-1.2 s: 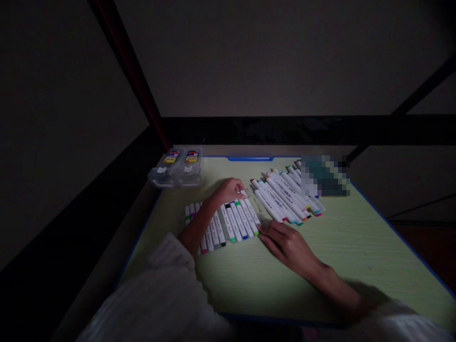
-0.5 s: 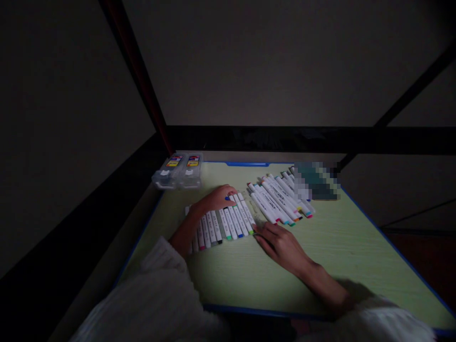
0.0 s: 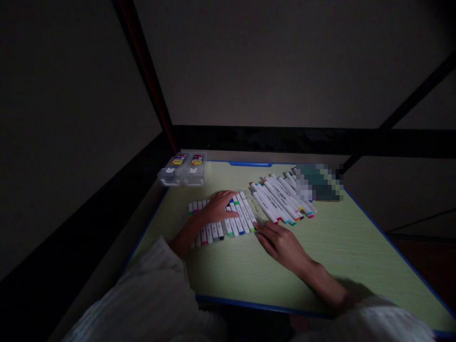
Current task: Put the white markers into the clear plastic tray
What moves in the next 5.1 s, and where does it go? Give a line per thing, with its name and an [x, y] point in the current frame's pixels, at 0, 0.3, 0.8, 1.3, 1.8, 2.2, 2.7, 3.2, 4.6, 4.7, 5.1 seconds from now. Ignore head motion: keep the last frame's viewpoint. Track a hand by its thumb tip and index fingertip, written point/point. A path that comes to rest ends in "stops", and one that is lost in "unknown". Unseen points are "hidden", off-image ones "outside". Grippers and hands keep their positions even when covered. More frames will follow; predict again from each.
clear plastic marker tray: [223, 221] [223, 221] [223, 221] [223, 221] [223, 221] [223, 223] [225, 223] [234, 225] [246, 233] stops
left hand: [238, 217]/[240, 196] [238, 217]/[240, 196] [238, 219]/[241, 200] [220, 212]/[222, 192] [203, 203]/[195, 199] [202, 203]/[193, 198] [205, 202]/[197, 194] [211, 201]/[205, 190] [222, 205]/[217, 204] stops
right hand: [260, 236]/[252, 226] [260, 236]/[252, 227] [259, 236]/[255, 230] [265, 228]/[264, 219] [265, 228]/[264, 218] [265, 230]/[262, 218] [272, 226]/[269, 215] [277, 218]/[277, 204] [284, 216]/[286, 204] [283, 215]/[287, 204] [272, 222]/[271, 214]

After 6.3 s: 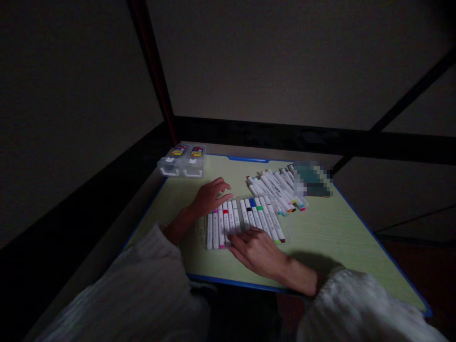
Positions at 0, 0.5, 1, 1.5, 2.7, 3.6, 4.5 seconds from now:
left hand: [231, 196]/[229, 192] [228, 196]/[228, 199] [221, 196]/[220, 200] [217, 202]/[216, 205] [217, 200]/[216, 204] [219, 202]/[218, 207] [223, 201]/[219, 208]
right hand: [231, 247]/[233, 246] [233, 247]/[233, 246] [235, 246]/[231, 244] [235, 244]/[231, 243] [248, 228]/[243, 232] [268, 205]/[256, 204] [241, 255]/[249, 261]

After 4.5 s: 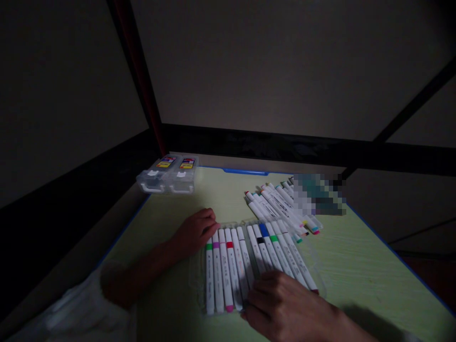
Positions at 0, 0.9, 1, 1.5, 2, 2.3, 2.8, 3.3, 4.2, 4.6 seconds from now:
white marker with purple band: [217, 271] [217, 271] [217, 271] [217, 271] [217, 271] [217, 271] [217, 271] [217, 271] [217, 273] [227, 273]
right hand: [246, 312]/[259, 321] [245, 311]/[256, 316] [245, 310]/[256, 317] [246, 311]/[255, 316] [245, 311]/[255, 316] [247, 312]/[256, 317] [246, 309]/[254, 314] stops

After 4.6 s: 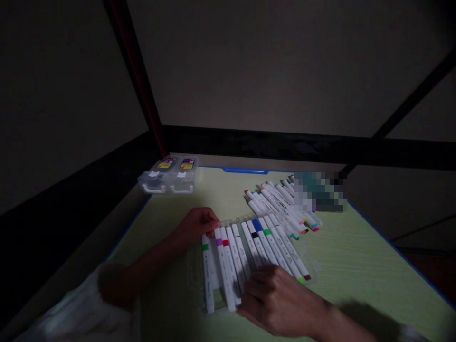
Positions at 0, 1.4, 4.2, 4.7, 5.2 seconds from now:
white marker with purple band: [224, 268] [234, 260] stops
left hand: [221, 224]/[216, 227] [223, 227]/[230, 229] unknown
right hand: [239, 305]/[253, 308] [244, 304]/[251, 309] [257, 300]/[264, 307] [251, 297]/[263, 304] [250, 297]/[263, 304]

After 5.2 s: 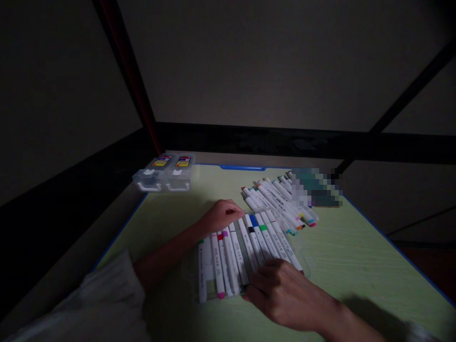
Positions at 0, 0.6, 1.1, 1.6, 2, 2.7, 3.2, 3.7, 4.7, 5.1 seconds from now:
white marker with black band: [257, 247] [257, 247] [257, 247] [258, 246] [256, 248] [224, 251] [213, 252] [209, 255] [209, 261] [209, 262]
left hand: [242, 214]/[244, 220] [244, 218]/[250, 216] [245, 219]/[253, 218] [246, 215]/[250, 216] [247, 213]/[246, 215] [218, 207]/[217, 209] [212, 212]/[210, 214] [209, 216]/[207, 218] [209, 223]/[209, 225] [209, 225]/[209, 225]
right hand: [247, 293]/[259, 299] [255, 288]/[266, 295] [285, 299]/[272, 293] [286, 294]/[271, 288] [283, 294]/[269, 286] [243, 316]/[234, 307] [233, 309]/[224, 296] [229, 307]/[217, 290] [223, 302]/[211, 292] [225, 303]/[211, 291]

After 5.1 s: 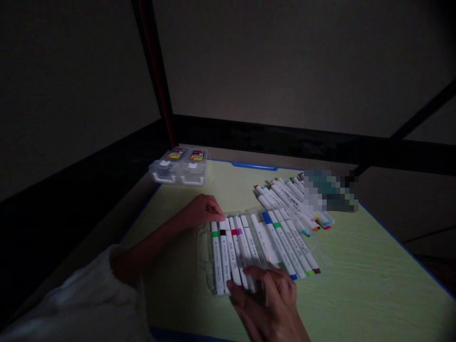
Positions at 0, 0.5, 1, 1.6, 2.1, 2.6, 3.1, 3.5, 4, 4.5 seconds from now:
white marker with pink end: [232, 253] [232, 253] [232, 253] [232, 254] [233, 254] [232, 254] [232, 254] [237, 253] [242, 254] [249, 250]
left hand: [223, 220]/[222, 220] [222, 222]/[220, 223] [222, 222]/[225, 222] [223, 225]/[225, 222] [222, 225]/[227, 220] [229, 216]/[224, 218] [230, 214]/[223, 215] [231, 211]/[224, 213] [232, 211]/[226, 215] [235, 212]/[237, 214]
right hand: [241, 296]/[229, 283] [241, 294]/[229, 284] [242, 295]/[230, 281] [245, 288]/[238, 264] [246, 286]/[239, 266] [245, 289]/[239, 267] [244, 289]/[239, 264] [246, 292]/[241, 266] [255, 299]/[251, 289] [262, 300]/[254, 293]

